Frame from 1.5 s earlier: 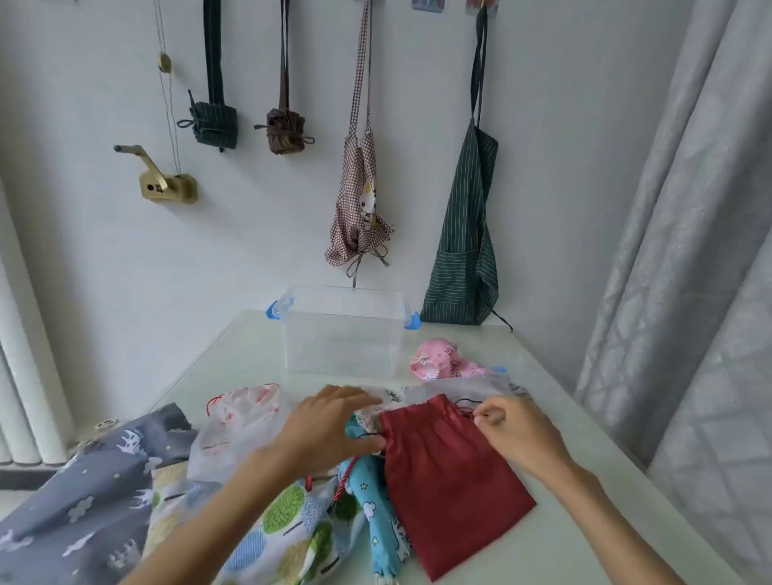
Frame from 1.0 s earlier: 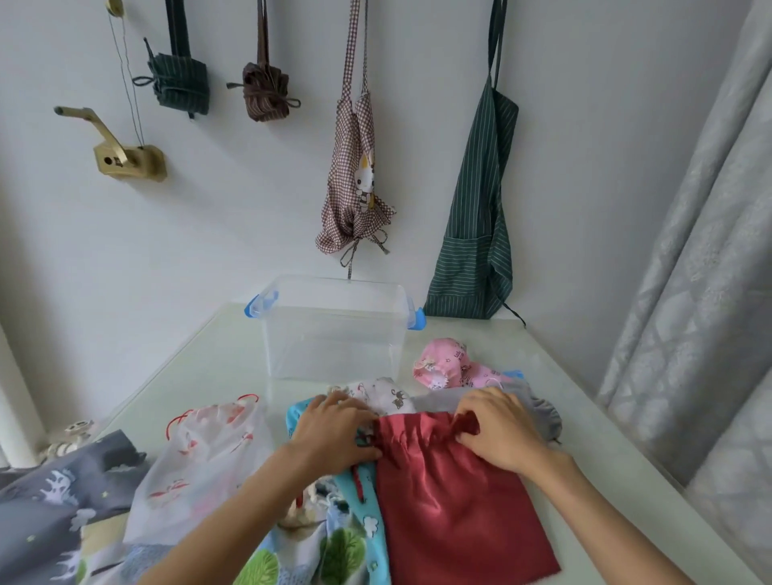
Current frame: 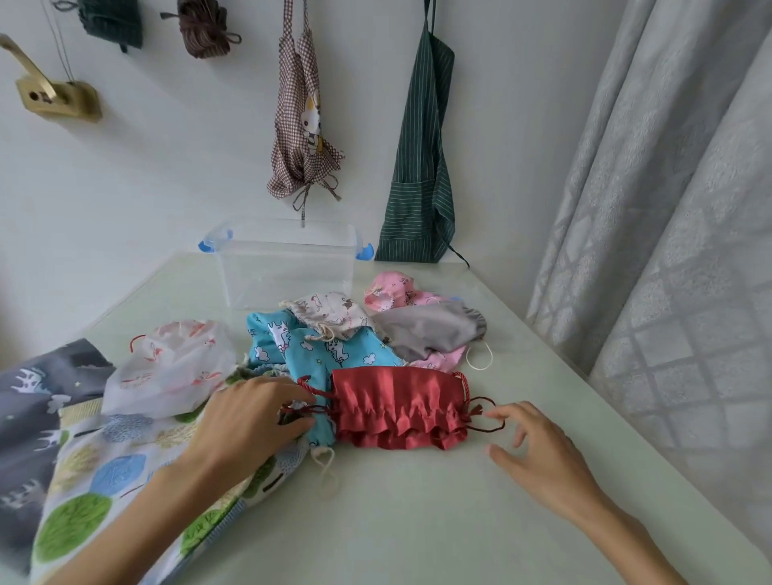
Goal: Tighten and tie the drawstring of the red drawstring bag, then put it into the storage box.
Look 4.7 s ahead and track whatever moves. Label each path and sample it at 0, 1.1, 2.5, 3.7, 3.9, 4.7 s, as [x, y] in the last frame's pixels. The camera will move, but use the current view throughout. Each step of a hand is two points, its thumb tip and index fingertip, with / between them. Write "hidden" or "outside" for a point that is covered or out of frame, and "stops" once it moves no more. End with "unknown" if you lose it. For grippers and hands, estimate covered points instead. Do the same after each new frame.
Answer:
red satin drawstring bag: [399, 408] [420, 392] [425, 388] [418, 370] [403, 319] [400, 377]
left hand: [319, 411]/[321, 391] [245, 347]/[248, 344] [367, 330]/[373, 348] [338, 299]/[346, 319] [323, 258]/[335, 271] [349, 399]/[346, 406]
right hand: [485, 448]/[480, 419] [545, 369]/[547, 374] [463, 338]/[458, 339] [506, 307]/[503, 329] [507, 270]/[498, 289] [482, 399]/[479, 386]

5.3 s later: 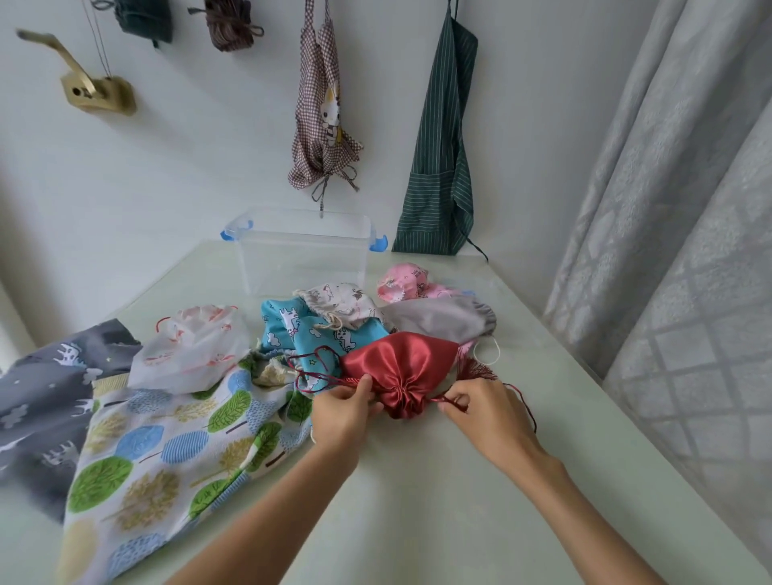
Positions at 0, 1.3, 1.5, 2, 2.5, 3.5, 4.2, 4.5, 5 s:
red satin drawstring bag: [403, 369] [386, 317] [379, 275] [383, 303] [387, 314] [420, 332] [411, 320] stops
left hand: [368, 375]/[375, 395] [347, 260]/[344, 257] [346, 217]/[343, 211] [370, 260]/[386, 266] [402, 317]/[421, 325] [408, 304]/[424, 322] [397, 289]/[393, 306] [393, 289]/[402, 305] [396, 298]/[402, 292]
right hand: [438, 398]/[442, 399] [428, 283]/[420, 293] [421, 234]/[408, 240] [403, 308]/[399, 322] [404, 288]/[429, 311] [400, 273]/[397, 288] [403, 312]/[399, 301] [402, 299]/[405, 297] [393, 311]/[382, 305]

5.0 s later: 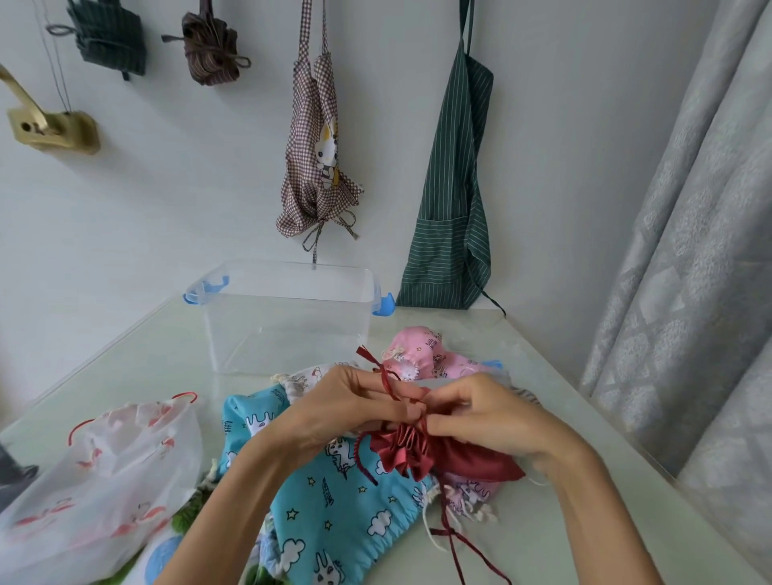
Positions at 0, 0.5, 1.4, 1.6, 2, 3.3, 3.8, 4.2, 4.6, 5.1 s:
red satin drawstring bag: [446, 450] [439, 445] [436, 434] [424, 427] [432, 438] [440, 440] [459, 468] [476, 488] [467, 473] [453, 454]
left hand: [422, 416]/[426, 395] [407, 379]/[407, 373] [403, 384]/[410, 391] [386, 374]/[395, 377] [399, 384]/[407, 386] [378, 347]/[393, 362] [435, 443]/[437, 477] [454, 449]/[434, 489] [434, 407]/[443, 450] [407, 405]/[417, 398]
right hand: [414, 425]/[399, 419] [407, 391]/[401, 409] [445, 369]/[448, 360] [469, 381]/[481, 367] [420, 393]/[411, 365] [433, 371]/[441, 378] [451, 390]/[457, 407] [403, 367]/[393, 352] [436, 428]/[409, 412] [434, 435]/[434, 424]

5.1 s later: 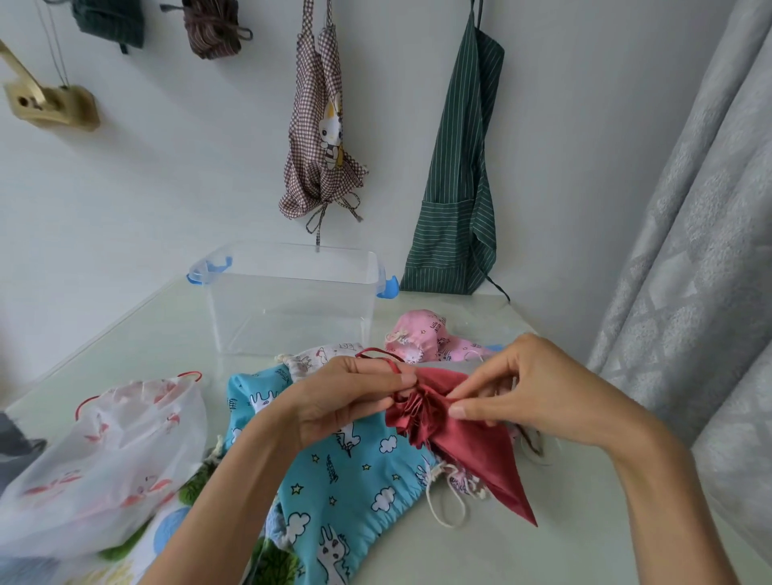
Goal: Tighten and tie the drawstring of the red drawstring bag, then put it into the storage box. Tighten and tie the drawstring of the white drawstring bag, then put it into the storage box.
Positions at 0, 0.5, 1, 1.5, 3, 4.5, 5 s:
red satin drawstring bag: [460, 432] [462, 435] [444, 443] [449, 429] [396, 397] [309, 321] [309, 321]
small white printed cloth drawstring bag: [320, 361] [320, 361] [320, 361] [320, 361] [320, 361] [325, 365] [350, 381]
left hand: [414, 383]/[423, 377] [428, 392]/[423, 380] [407, 360]/[412, 349] [409, 359]/[411, 350] [376, 335]/[383, 318] [303, 410]/[305, 370] [307, 389]/[297, 358]
right hand: [442, 413]/[441, 401] [417, 391]/[406, 378] [412, 377]/[404, 376] [427, 361]/[423, 360] [432, 333]/[435, 291] [317, 400]/[331, 399] [406, 405]/[398, 391]

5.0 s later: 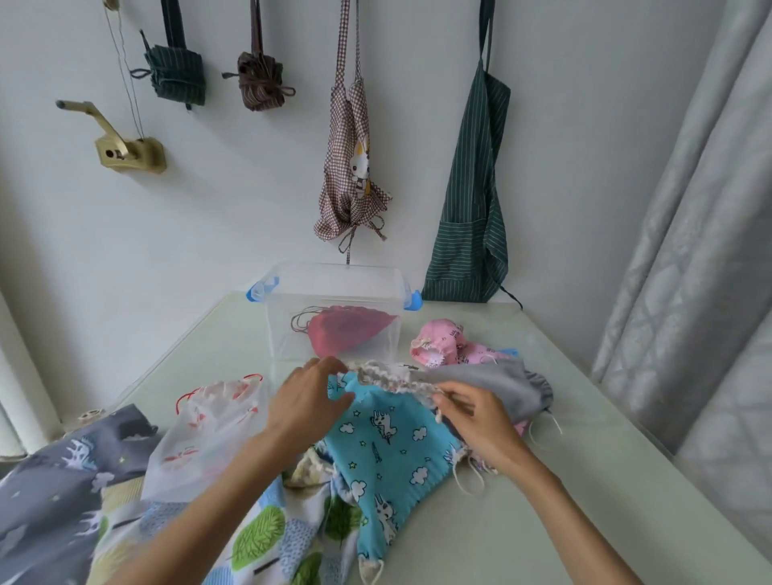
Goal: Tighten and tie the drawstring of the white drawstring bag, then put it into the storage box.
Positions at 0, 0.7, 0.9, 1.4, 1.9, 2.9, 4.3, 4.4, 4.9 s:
small white printed cloth drawstring bag: [392, 380] [408, 410] [408, 407] [406, 402] [405, 407] [404, 409] [403, 405] [408, 407] [423, 414]
left hand: [356, 387]/[345, 363] [382, 434]/[373, 458] [348, 415]/[362, 419] [310, 409]/[326, 409] [383, 435]/[382, 419] [383, 433]/[385, 420] [397, 360]/[410, 374] [408, 375]/[416, 389] [455, 417]/[462, 440]
right hand: [433, 399]/[426, 388] [462, 461]/[460, 445] [468, 447]/[467, 456] [504, 436]/[510, 466] [411, 452]/[417, 447] [426, 443]/[427, 454] [410, 407]/[408, 403] [418, 418]/[419, 422] [439, 354]/[463, 392]

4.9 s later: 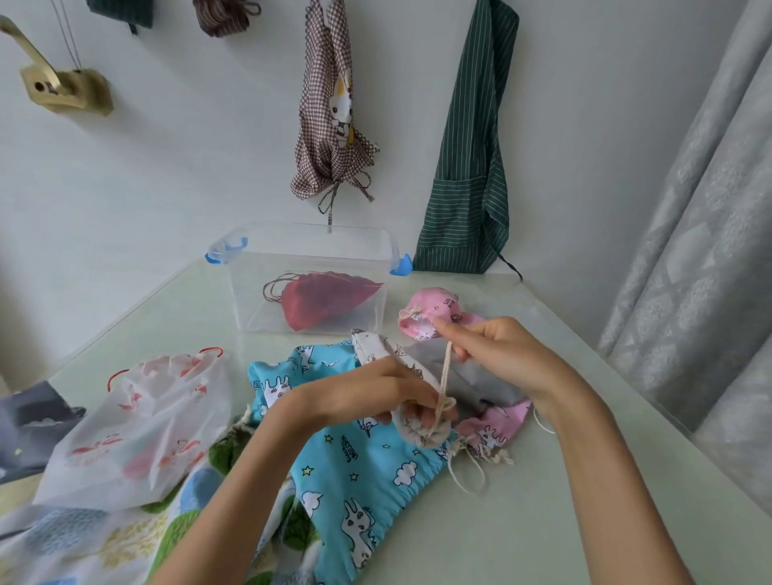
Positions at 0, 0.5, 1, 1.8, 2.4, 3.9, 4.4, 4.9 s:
small white printed cloth drawstring bag: [408, 392] [420, 381] [416, 377] [397, 362] [412, 366] [399, 345] [399, 346] [389, 358]
left hand: [449, 396]/[456, 424] [425, 358]/[436, 389] [415, 349]/[424, 366] [394, 330]/[395, 327] [408, 336]/[414, 340] [381, 298]/[383, 304] [365, 295]/[376, 304] [364, 310]/[366, 335]
right hand: [430, 318]/[459, 365] [447, 365]/[415, 345] [440, 371]/[432, 365] [392, 347]/[395, 353] [415, 345]/[424, 350] [452, 302]/[457, 335] [454, 311]/[447, 333] [436, 353]/[442, 376]

